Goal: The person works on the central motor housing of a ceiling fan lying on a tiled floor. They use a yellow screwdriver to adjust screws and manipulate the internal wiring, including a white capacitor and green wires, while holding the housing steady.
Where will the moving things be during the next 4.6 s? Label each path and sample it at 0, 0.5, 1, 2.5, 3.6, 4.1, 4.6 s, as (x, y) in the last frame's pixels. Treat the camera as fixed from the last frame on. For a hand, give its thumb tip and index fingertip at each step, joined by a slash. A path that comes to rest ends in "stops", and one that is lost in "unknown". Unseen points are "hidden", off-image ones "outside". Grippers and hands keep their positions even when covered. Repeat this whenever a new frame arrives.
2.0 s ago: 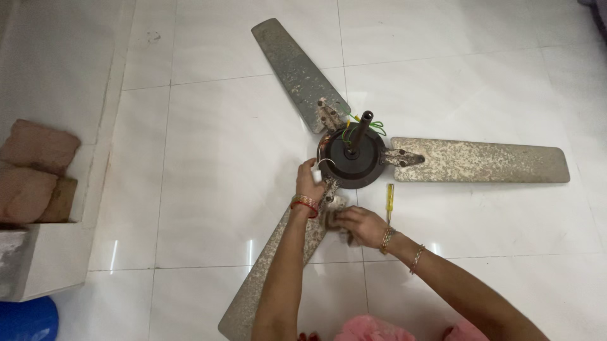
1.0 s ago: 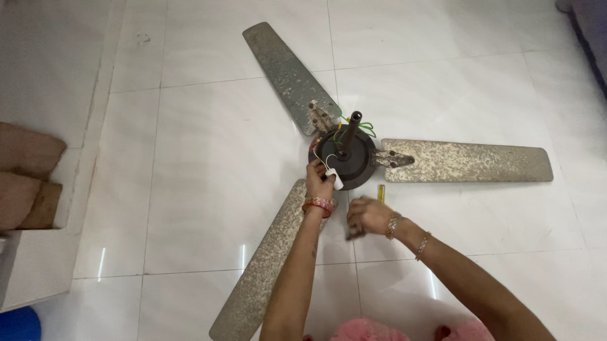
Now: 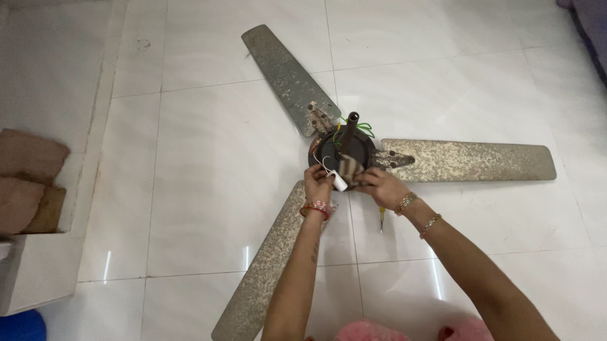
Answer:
brown and beige striped cloth: (351, 170) (387, 136) (381, 142) (334, 123) (335, 135) (330, 119) (325, 121)
white cylindrical capacitor: (339, 182) (343, 200) stops
green wires with yellow tips: (353, 131) (353, 131) (353, 131) (349, 126) (338, 138) (325, 153) (325, 153)
left hand: (332, 175)/(320, 165) (339, 182)/(322, 167) (333, 176)/(321, 163) (333, 127)/(340, 123) (336, 148)/(346, 137) (319, 132)/(337, 129) (321, 127)/(332, 109)
right hand: (366, 188)/(355, 187) (382, 133)/(377, 123) (382, 161)/(373, 144) (336, 198)/(356, 153) (337, 199)/(356, 154) (335, 197)/(354, 158) (334, 200)/(352, 161)

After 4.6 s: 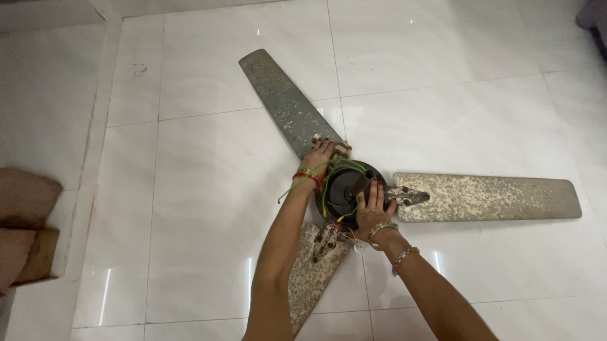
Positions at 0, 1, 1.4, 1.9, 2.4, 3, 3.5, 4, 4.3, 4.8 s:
brown and beige striped cloth: (334, 149) (345, 190) (332, 187) (345, 235) (377, 197) (365, 222) (383, 197) (379, 220) (352, 231) (365, 234)
white cylindrical capacitor: (358, 246) (358, 246) (358, 246) (358, 246) (358, 246) hidden hidden hidden hidden (340, 274)
green wires with yellow tips: (328, 172) (328, 172) (328, 172) (328, 172) (322, 175) (328, 174) (327, 175) (336, 181) (336, 185) (333, 186)
left hand: (330, 156)/(341, 136) (329, 212)/(351, 200) (338, 220)/(344, 196) (342, 245)/(345, 231) (339, 209)/(330, 201) (347, 208)/(345, 196) (361, 222)/(352, 207) (354, 228)/(341, 210) (340, 231)/(332, 212) (337, 232)/(340, 229)
right hand: (345, 235)/(363, 191) (341, 230)/(363, 186) (347, 228)/(363, 183) (372, 222)/(379, 195) (390, 180)/(389, 165) (373, 241)/(361, 227) (374, 223)/(377, 204) (385, 228)/(380, 212) (358, 244)/(349, 233) (366, 239)/(358, 230)

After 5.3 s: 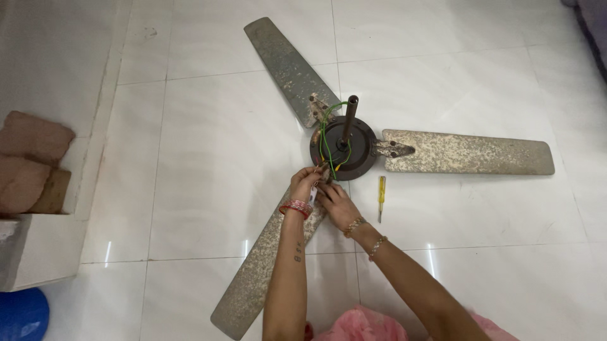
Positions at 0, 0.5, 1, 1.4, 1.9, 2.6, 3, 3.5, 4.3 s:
brown and beige striped cloth: (323, 182) (336, 195) (355, 203) (341, 171) (346, 183) (368, 190) (337, 145) (349, 173) (376, 184)
white cylindrical capacitor: (312, 195) (334, 189) (348, 198) hidden hidden hidden hidden hidden hidden
green wires with yellow tips: (325, 140) (326, 140) (326, 140) (324, 138) (324, 138) (343, 159) (363, 194) (355, 138) (347, 159)
left hand: (317, 175)/(321, 171) (325, 171)/(328, 168) (332, 181)/(337, 179) (346, 193)/(350, 190) (331, 189)/(327, 179) (336, 147)/(342, 144) (345, 167)/(351, 168) (325, 145)/(327, 132) (339, 137)/(336, 132)
right hand: (327, 207)/(318, 195) (343, 193)/(342, 179) (369, 169)/(364, 185) (351, 162)/(349, 154) (356, 179)/(357, 167) (374, 193)/(378, 181) (352, 129)/(344, 131) (354, 159)/(350, 157) (380, 186)/(383, 176)

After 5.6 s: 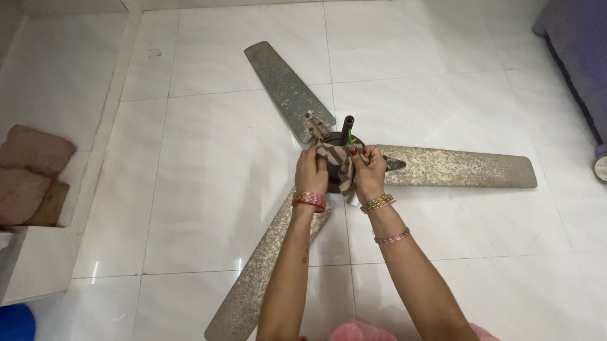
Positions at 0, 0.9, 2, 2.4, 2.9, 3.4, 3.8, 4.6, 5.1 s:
brown and beige striped cloth: (338, 163) (347, 213) (337, 179) (368, 174) (334, 133) (335, 131) (354, 156) (343, 153) (337, 185)
green wires with yellow tips: (350, 142) (346, 168) (343, 153) (333, 151) (334, 138) (332, 142) (331, 145) (332, 149) (330, 171)
left hand: (322, 157)/(321, 148) (344, 149)/(348, 144) (324, 166)/(324, 149) (325, 151)/(334, 143) (324, 148)/(326, 139) (322, 152)/(327, 141) (322, 156)/(328, 145) (324, 162)/(327, 155) (328, 177)/(331, 173)
right hand: (353, 150)/(362, 156) (350, 204)/(356, 206) (343, 176)/(348, 174) (375, 167)/(379, 166) (347, 151)/(350, 124) (346, 140)/(346, 115) (364, 158)/(362, 149) (346, 158)/(343, 151) (334, 192)/(328, 179)

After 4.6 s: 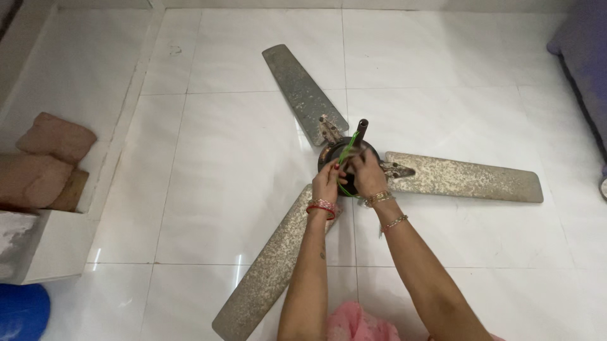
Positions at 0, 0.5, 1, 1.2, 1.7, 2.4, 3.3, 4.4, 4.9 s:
brown and beige striped cloth: (356, 161) (347, 192) (356, 139) (349, 155) (341, 164) (367, 182) (363, 163) (348, 187) (364, 167)
green wires with yellow tips: (345, 156) (341, 178) (353, 171) (353, 171) (353, 171) (353, 171) (345, 159) (343, 155) (349, 162)
left hand: (336, 169)/(339, 162) (339, 184)/(341, 180) (347, 147)/(354, 133) (340, 163)/(346, 148) (334, 174)/(328, 162) (358, 195)/(360, 187) (343, 161)/(346, 161) (340, 158)/(340, 157) (346, 160)/(346, 162)
right hand: (358, 166)/(355, 159) (345, 198)/(340, 186) (363, 204)/(362, 190) (365, 204)/(364, 191) (370, 206)/(369, 193) (367, 212)/(367, 192) (362, 189)/(360, 154) (349, 200)/(341, 192) (373, 175)/(368, 154)

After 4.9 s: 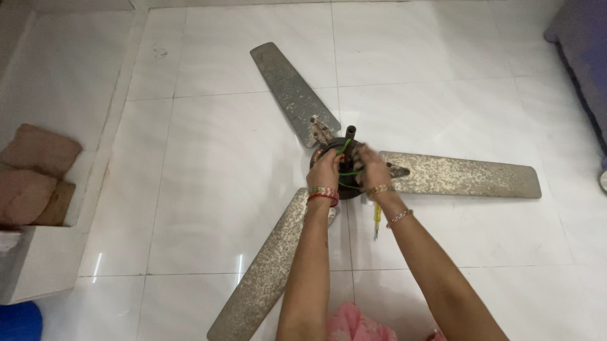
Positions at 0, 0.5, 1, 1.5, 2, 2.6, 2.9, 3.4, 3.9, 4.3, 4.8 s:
brown and beige striped cloth: (358, 161) (360, 177) (338, 201) (375, 168) (371, 168) (363, 165) (380, 164) (349, 178) (376, 177) (370, 185) (369, 188)
right hand: (367, 169)/(362, 148) (356, 181)/(353, 174) (335, 205)/(331, 200) (386, 164)/(387, 154) (373, 181)/(367, 174) (359, 191)/(352, 179) (382, 187)/(374, 172) (355, 194)/(349, 190) (359, 187)/(355, 184) (365, 193)/(362, 188) (379, 197)/(367, 194)

